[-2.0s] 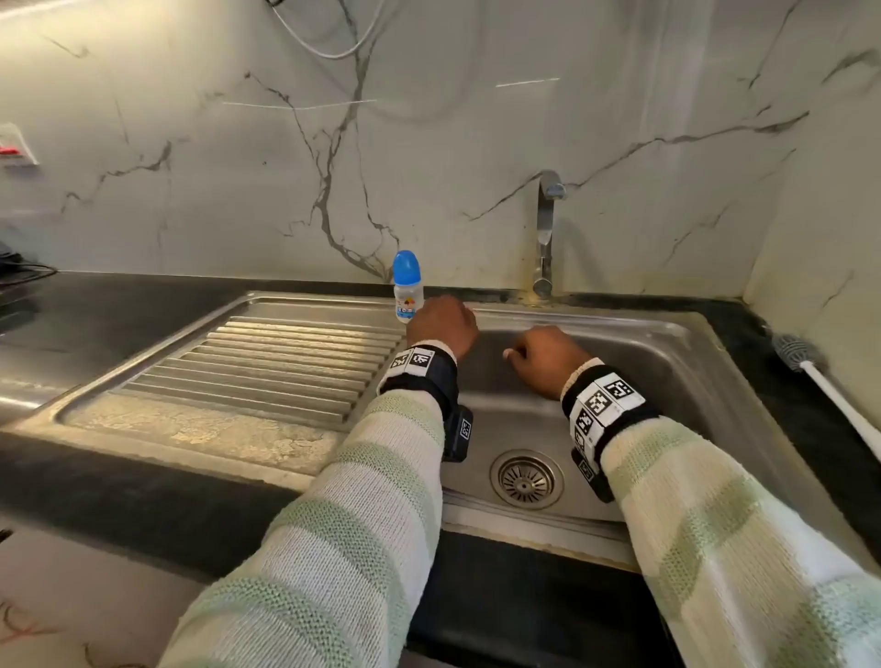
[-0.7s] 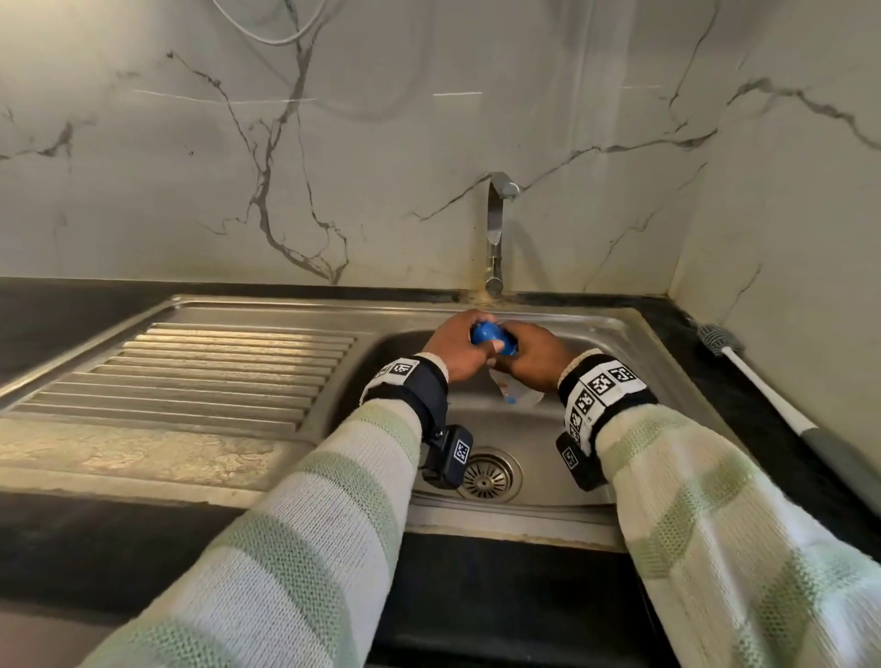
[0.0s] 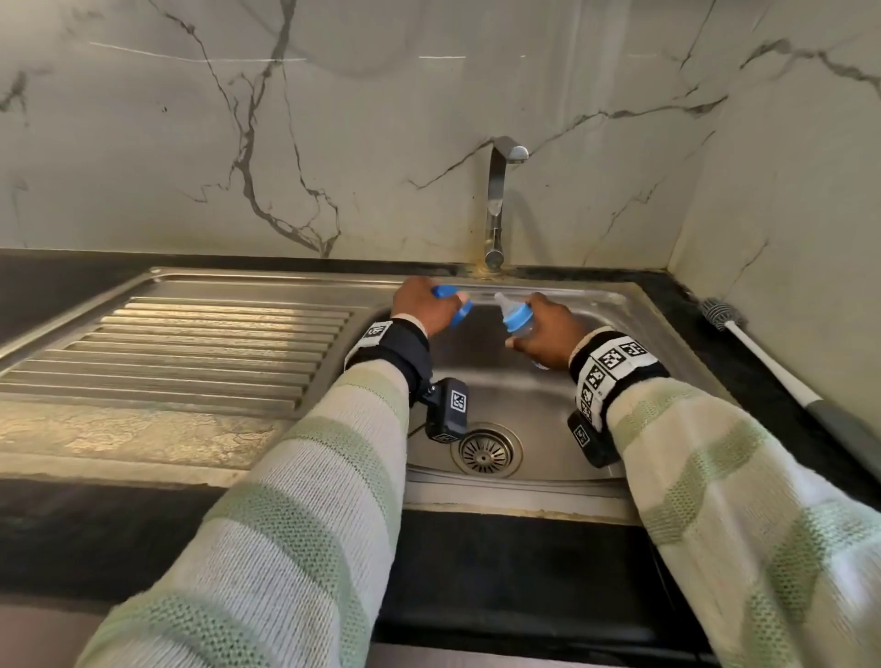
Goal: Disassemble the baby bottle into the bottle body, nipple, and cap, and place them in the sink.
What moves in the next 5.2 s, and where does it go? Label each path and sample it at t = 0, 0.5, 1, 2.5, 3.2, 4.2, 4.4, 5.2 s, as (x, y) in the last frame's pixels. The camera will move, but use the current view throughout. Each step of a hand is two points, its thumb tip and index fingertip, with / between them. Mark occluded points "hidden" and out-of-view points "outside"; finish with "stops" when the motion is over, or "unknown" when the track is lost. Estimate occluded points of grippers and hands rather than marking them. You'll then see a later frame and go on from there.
clear printed baby bottle body: (534, 344) (526, 357) (527, 353) (513, 331) (508, 332) (543, 362) (543, 373) (546, 390)
blue dome bottle cap: (453, 303) hidden hidden hidden hidden (435, 393) stops
blue screw ring: (518, 318) (508, 332) (512, 330) (498, 302) (487, 313) (464, 335) (472, 337) (482, 344)
clear silicone nipple: (504, 302) (496, 318) (498, 315) (486, 287) (463, 292) (460, 320) (466, 322) (481, 332)
left hand: (463, 294)/(447, 296) (435, 390)/(435, 372) (438, 397)/(429, 372) (496, 301)/(495, 287) (509, 271)/(477, 302) (482, 343)/(460, 331) (487, 345)/(465, 334) (493, 359)/(477, 349)
right hand: (507, 344)/(524, 314) (500, 360)/(511, 328) (504, 355)/(512, 321) (491, 337)/(503, 312) (486, 343)/(498, 308) (526, 371)/(545, 355) (531, 385)/(544, 361) (545, 394)/(552, 361)

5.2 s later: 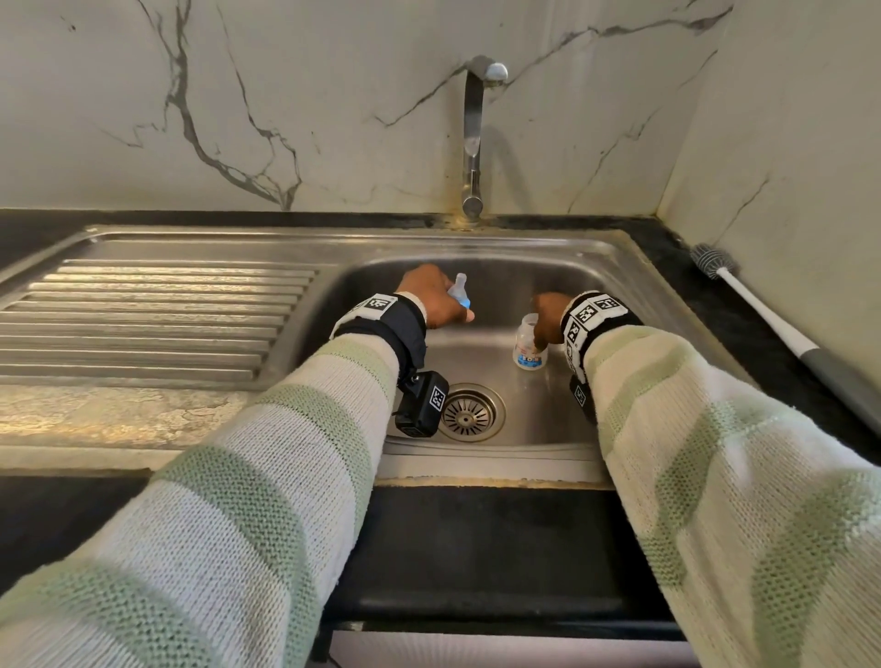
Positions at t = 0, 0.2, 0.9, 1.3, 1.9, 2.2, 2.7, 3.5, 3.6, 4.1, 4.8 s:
blue screw ring: (460, 299) (461, 294) (471, 280) (461, 293) (446, 312) (441, 332) (445, 356) stops
clear silicone nipple: (458, 285) (469, 281) (489, 275) (469, 286) (489, 298) (498, 319) (494, 326) (488, 345) (489, 349) (486, 358) (491, 356)
left hand: (472, 315)/(455, 305) (475, 315)/(464, 297) (484, 303)/(480, 290) (454, 334)/(442, 322) (450, 341)/(436, 328) (443, 344)/(436, 325) (448, 365)/(445, 342) (443, 298)/(439, 303) (441, 300)/(437, 305) (441, 305)/(436, 310) (431, 300)/(436, 297)
right hand: (527, 349)/(535, 315) (495, 290)/(506, 267) (486, 275)/(481, 278) (478, 287)/(468, 284) (490, 316)/(493, 315) (496, 318)/(510, 315) (503, 316)/(503, 323) (486, 343)/(486, 329) (486, 343)/(488, 330) (484, 351)/(485, 339) (520, 303)/(521, 310)

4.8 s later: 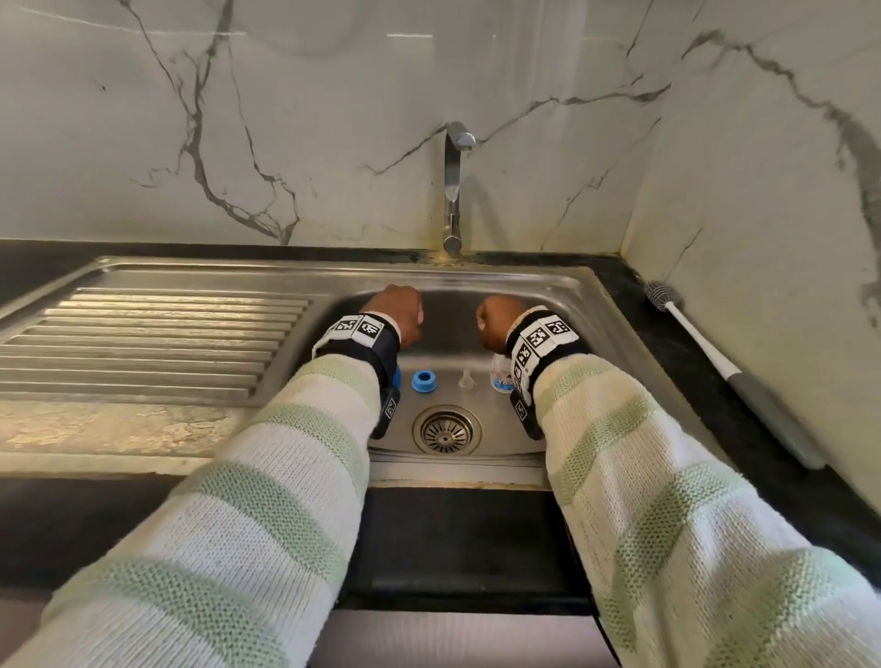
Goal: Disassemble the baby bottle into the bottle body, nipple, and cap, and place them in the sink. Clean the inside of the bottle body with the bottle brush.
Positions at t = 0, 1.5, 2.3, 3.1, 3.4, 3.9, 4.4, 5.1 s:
clear printed baby bottle body: (502, 375) (502, 375) (502, 375) (511, 367) (482, 327) (382, 294) (366, 289) (390, 311)
grey and white bottle brush: (723, 365) (679, 315) (531, 301) (519, 301) (516, 292) (508, 288) (508, 295) (501, 296)
left hand: (412, 329)/(416, 327) (449, 321)/(459, 328) (463, 343)/(456, 343) (511, 373)/(504, 351) (487, 326)/(480, 309) (388, 272)/(376, 277) (361, 260)/(357, 277) (398, 277)/(395, 305)
right hand: (492, 333)/(491, 339) (706, 345)/(707, 315) (525, 292)/(518, 289) (514, 300)/(506, 289) (506, 299)/(499, 287) (498, 297)/(493, 295) (500, 303)/(490, 290) (497, 301)/(475, 291)

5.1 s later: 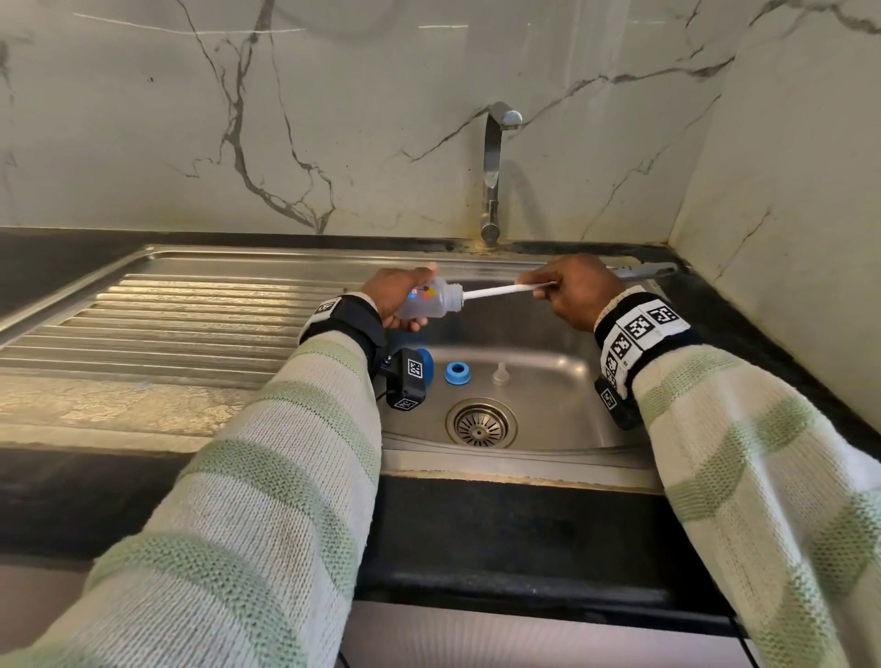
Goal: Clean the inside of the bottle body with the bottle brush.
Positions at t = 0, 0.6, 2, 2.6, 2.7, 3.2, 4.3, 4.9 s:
clear printed baby bottle body: (428, 299) (433, 284) (430, 287) (416, 290) (419, 282) (418, 274) (422, 276) (424, 279)
grey and white bottle brush: (542, 285) (534, 292) (533, 305) (535, 288) (541, 267) (541, 282) (546, 289) (550, 276)
left hand: (436, 265)/(432, 294) (423, 254)/(426, 279) (416, 254)/(419, 273) (400, 258)/(401, 281) (398, 260)/(400, 277) (399, 243)/(403, 260) (393, 237)/(412, 273) (405, 248)/(411, 272)
right hand: (539, 290)/(516, 280) (518, 295)/(499, 284) (522, 305)/(504, 295) (537, 294)/(507, 277) (543, 282)/(509, 265) (534, 287)/(508, 278) (529, 290)/(523, 298) (529, 281)/(523, 289)

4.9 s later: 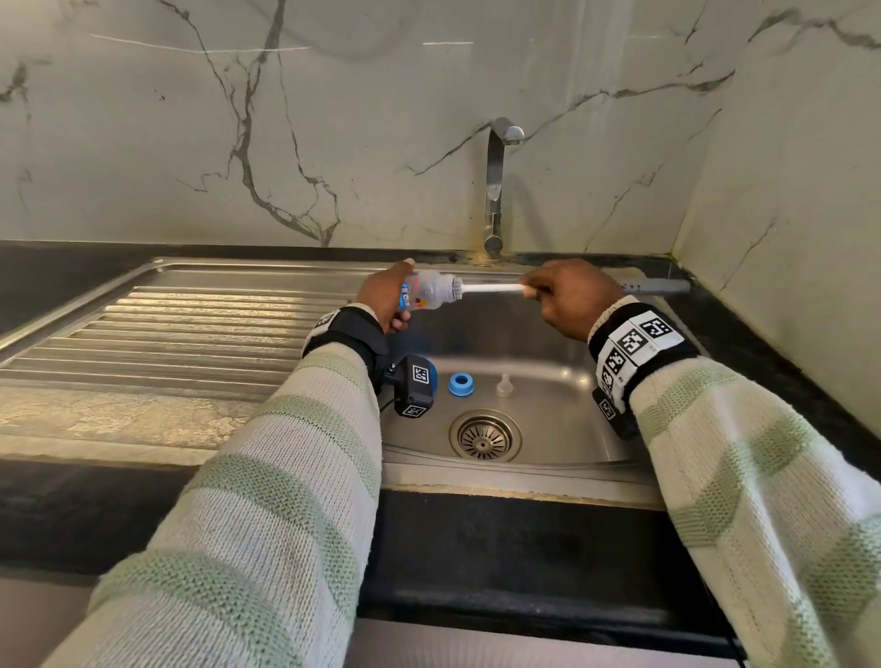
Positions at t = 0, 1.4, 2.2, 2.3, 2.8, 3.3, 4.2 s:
clear printed baby bottle body: (428, 291) (404, 277) (412, 279) (414, 274) stops
grey and white bottle brush: (553, 288) (570, 269) (535, 302) stops
left hand: (409, 260)/(415, 284) (382, 263)/(395, 277) (409, 270)/(422, 277) (408, 269)/(419, 275) (404, 261)/(416, 266) stops
right hand: (533, 292)/(527, 301) (549, 271)/(540, 268) (511, 288)/(503, 287) stops

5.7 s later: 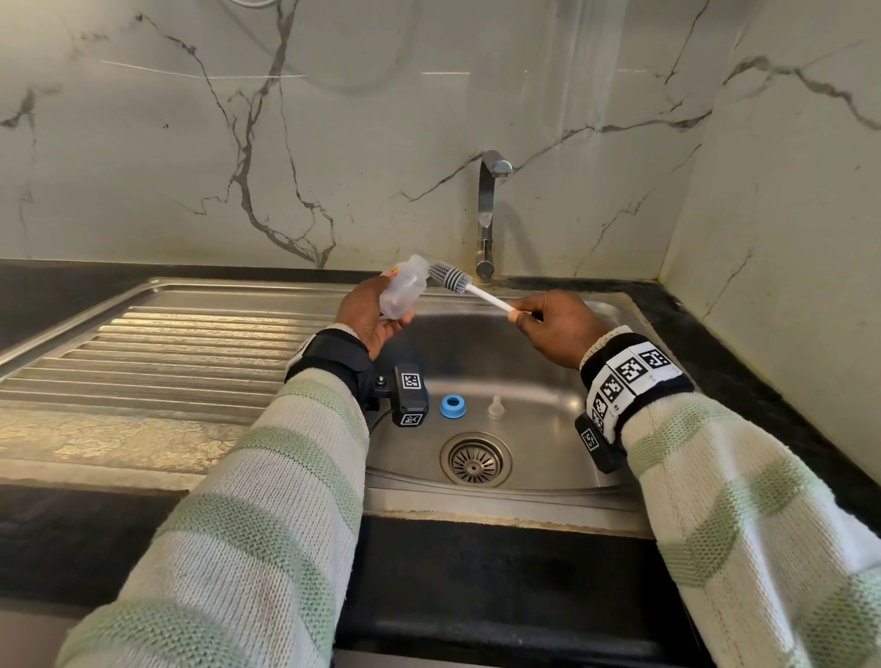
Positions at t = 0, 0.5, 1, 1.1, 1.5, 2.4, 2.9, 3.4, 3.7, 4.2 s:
grey and white bottle brush: (534, 322) (533, 325) (528, 326) (535, 322) (532, 319) (524, 321) (530, 319) (525, 321) (509, 334) (521, 326)
right hand: (510, 313)/(502, 312) (511, 310)/(504, 307) (510, 311)/(504, 309) (511, 310)/(504, 308) (509, 309)/(502, 305) (507, 308)/(498, 301) (508, 309)/(500, 303) (504, 310)/(496, 302) (486, 328)/(476, 322) (496, 317)/(488, 312)

